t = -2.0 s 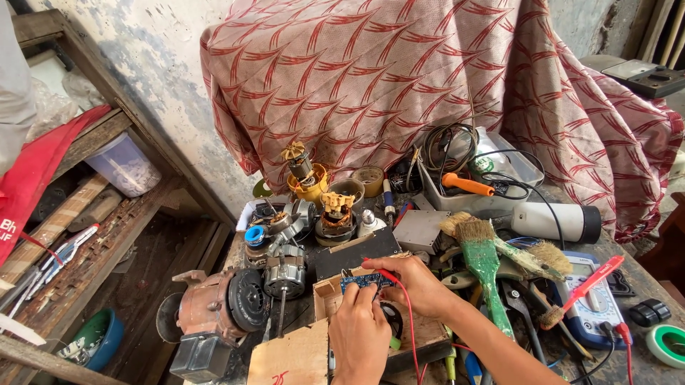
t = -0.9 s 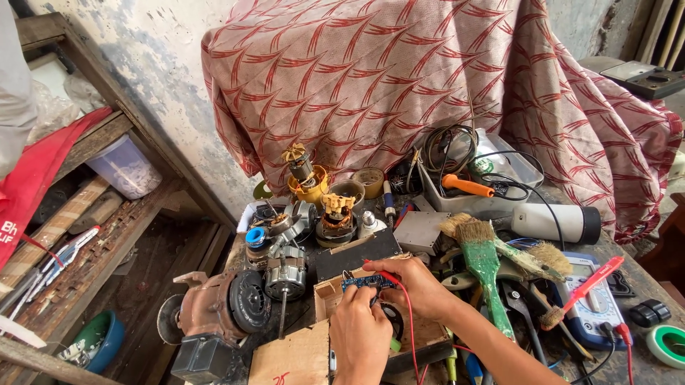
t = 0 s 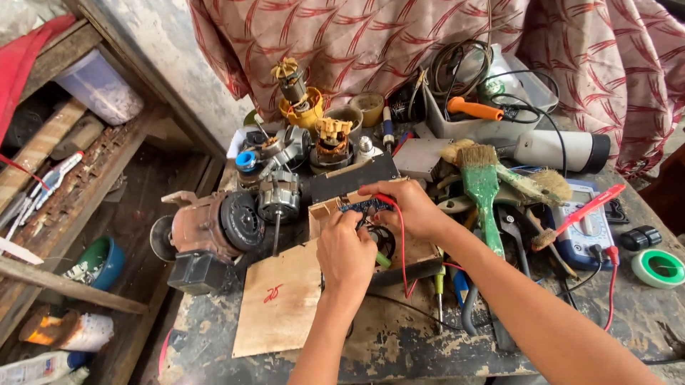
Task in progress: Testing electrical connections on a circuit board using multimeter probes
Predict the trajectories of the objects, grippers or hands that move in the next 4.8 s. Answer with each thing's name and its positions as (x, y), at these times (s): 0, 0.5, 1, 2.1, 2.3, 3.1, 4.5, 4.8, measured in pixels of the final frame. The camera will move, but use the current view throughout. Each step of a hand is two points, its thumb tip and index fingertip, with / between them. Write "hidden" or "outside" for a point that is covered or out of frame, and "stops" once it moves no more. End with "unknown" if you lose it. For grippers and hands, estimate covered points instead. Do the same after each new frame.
black multimeter probe: (362, 221) (364, 224) (346, 237) (348, 237) (351, 236) (353, 235) (367, 240) (359, 229)
left hand: (359, 232)/(361, 221) (360, 235)/(363, 224) (344, 242)/(348, 232) (347, 244)/(351, 232) (348, 243)/(354, 232) (352, 240)/(357, 226) (363, 248)/(366, 236) (357, 238)/(361, 223)
right hand: (376, 218)/(358, 192) (379, 215)/(359, 195) (385, 215)/(368, 206) stops

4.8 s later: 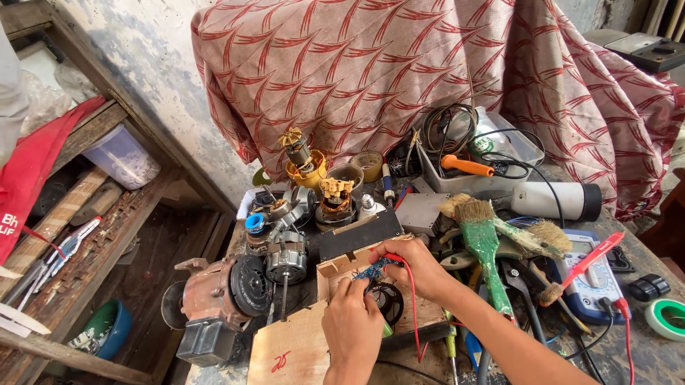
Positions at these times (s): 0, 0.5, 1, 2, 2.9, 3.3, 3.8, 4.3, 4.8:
left hand: (365, 298)/(369, 283) (367, 302)/(373, 290) (365, 296)/(370, 282) (378, 301)/(380, 295) (357, 292)/(358, 282) (359, 296)/(363, 284) (360, 293)/(363, 283) (360, 295)/(365, 286) (362, 297)/(366, 287)

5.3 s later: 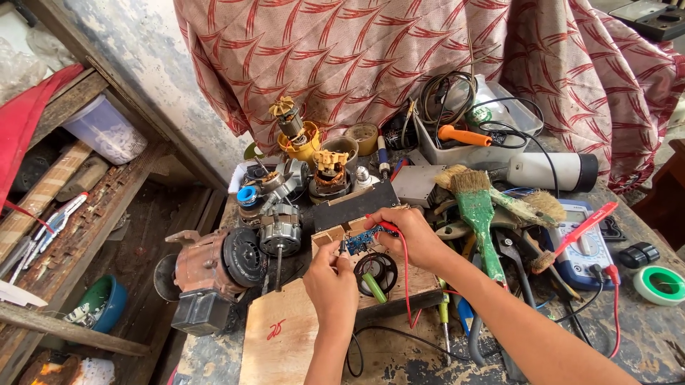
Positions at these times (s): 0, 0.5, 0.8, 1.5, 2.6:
small blue circuit board: (361, 241) (365, 236) (362, 231) (352, 242) (341, 267)
black multimeter probe: (341, 250) (356, 257) (347, 264) (335, 271) (337, 293)
left hand: (343, 257)/(346, 247) (352, 263)/(356, 253) (348, 259)/(348, 249) (337, 241)/(348, 251) (340, 246)/(343, 250)
right hand: (382, 236)/(368, 231) (380, 229)/(369, 224) (375, 227)/(368, 219) (369, 242)/(358, 235) (372, 227)/(359, 234)

